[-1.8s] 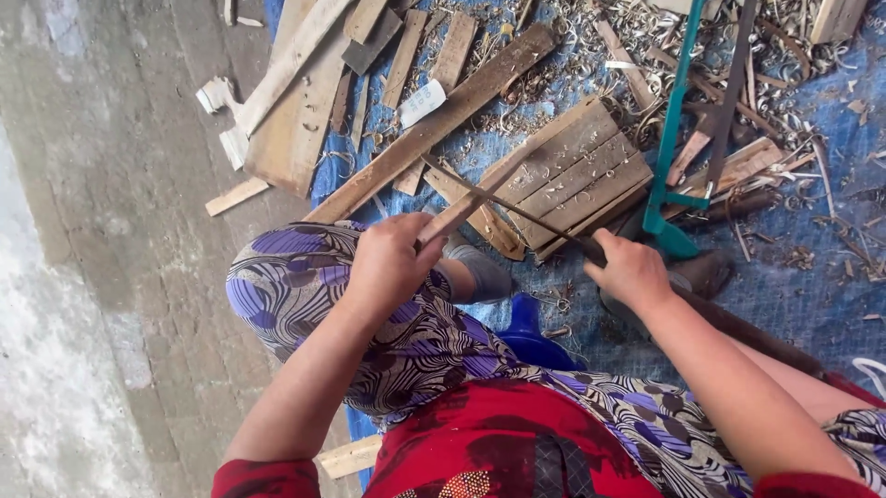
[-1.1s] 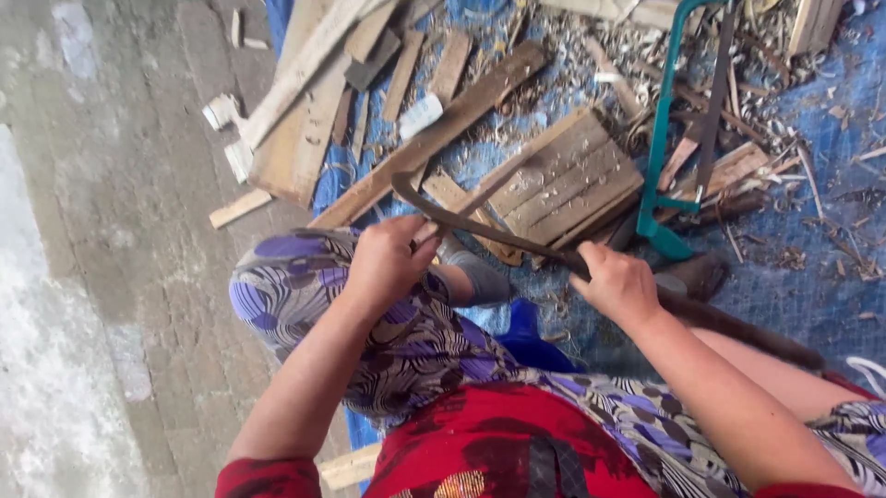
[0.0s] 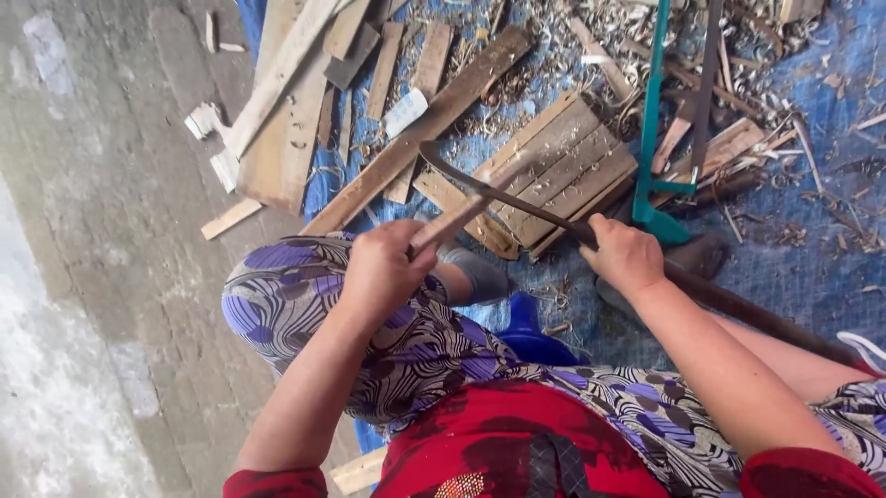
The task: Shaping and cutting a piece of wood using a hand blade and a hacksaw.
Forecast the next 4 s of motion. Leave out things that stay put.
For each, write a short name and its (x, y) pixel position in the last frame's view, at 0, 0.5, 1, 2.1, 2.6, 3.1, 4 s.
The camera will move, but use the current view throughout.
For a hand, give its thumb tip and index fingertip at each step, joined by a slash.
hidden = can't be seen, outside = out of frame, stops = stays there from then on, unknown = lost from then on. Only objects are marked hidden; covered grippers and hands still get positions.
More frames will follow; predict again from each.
long-handled hooked blade: (581, 234) (562, 253) (568, 242) (586, 229) (589, 224) (603, 222) (614, 221)
right hand: (577, 260)/(588, 237) (567, 266)/(578, 245) (568, 262)/(578, 243) (581, 250)/(591, 228) (587, 241)/(599, 222) (598, 237)/(617, 223) (612, 236)/(627, 220)

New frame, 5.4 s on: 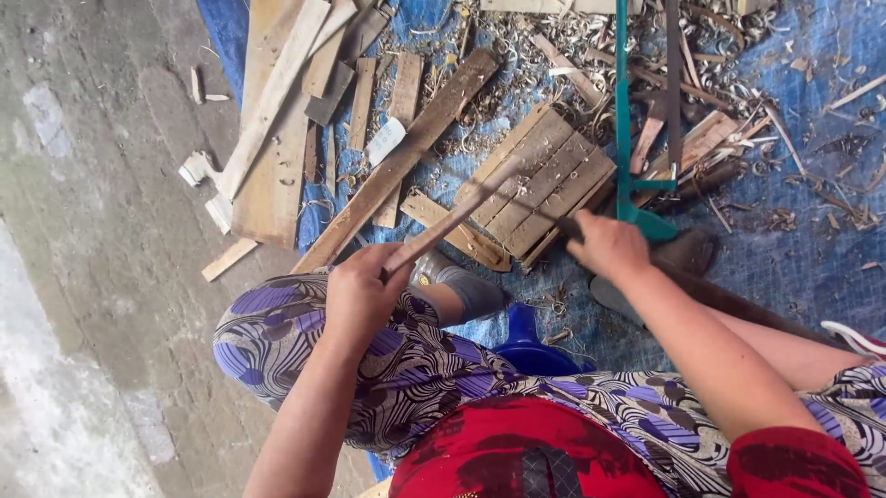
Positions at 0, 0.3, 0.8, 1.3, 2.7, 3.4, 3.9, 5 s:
long-handled hooked blade: (570, 228) (576, 228) (580, 220) (577, 231) (573, 221) (547, 237) (552, 234) (567, 221)
left hand: (412, 257)/(406, 244) (417, 271)/(413, 251) (422, 276)/(415, 253) (424, 274)/(415, 251) (427, 280)/(418, 252) (419, 278)/(412, 252) (416, 265)/(405, 240) (415, 253)/(408, 236)
right hand: (570, 248)/(584, 231) (569, 250)/(582, 230) (581, 238)/(596, 222) (578, 246)/(593, 229) (577, 243)/(592, 227) (545, 249)/(557, 229) (556, 254)/(566, 234) (573, 233)/(586, 222)

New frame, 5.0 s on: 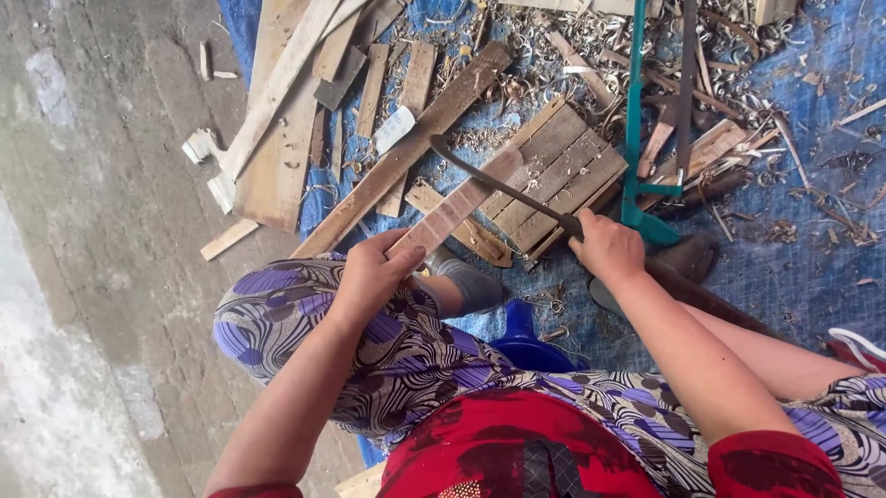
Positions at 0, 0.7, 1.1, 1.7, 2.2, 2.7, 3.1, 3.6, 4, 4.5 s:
pale wooden slat: (453, 210) (493, 203) (514, 202) (502, 216) (498, 197) (522, 166) (526, 154) (547, 136) (547, 134) (547, 143)
long-handled hooked blade: (572, 227) (627, 193) (626, 206) (626, 199) (700, 180) (750, 187) stops
teal hacksaw: (634, 111) (634, 111) (634, 111) (634, 111) (634, 111) (634, 111) (634, 111) (672, 86) (569, 181) (574, 173)
left hand: (422, 248)/(414, 231) (426, 244)/(426, 220) (430, 245)/(431, 222) (434, 244)/(433, 223) (426, 227)/(428, 216) (453, 221)/(457, 219) (465, 217)/(457, 209) (491, 212)/(471, 199) (492, 196)/(479, 177) (547, 252)/(554, 236)
right hand: (576, 239)/(589, 230) (621, 210)/(638, 199) (617, 218)/(633, 204) (615, 214)/(634, 200) (691, 187)/(716, 174) (726, 213)/(758, 204) (611, 210)/(639, 199) (647, 172)/(685, 164) (594, 282)/(599, 264) (604, 303)/(606, 287)

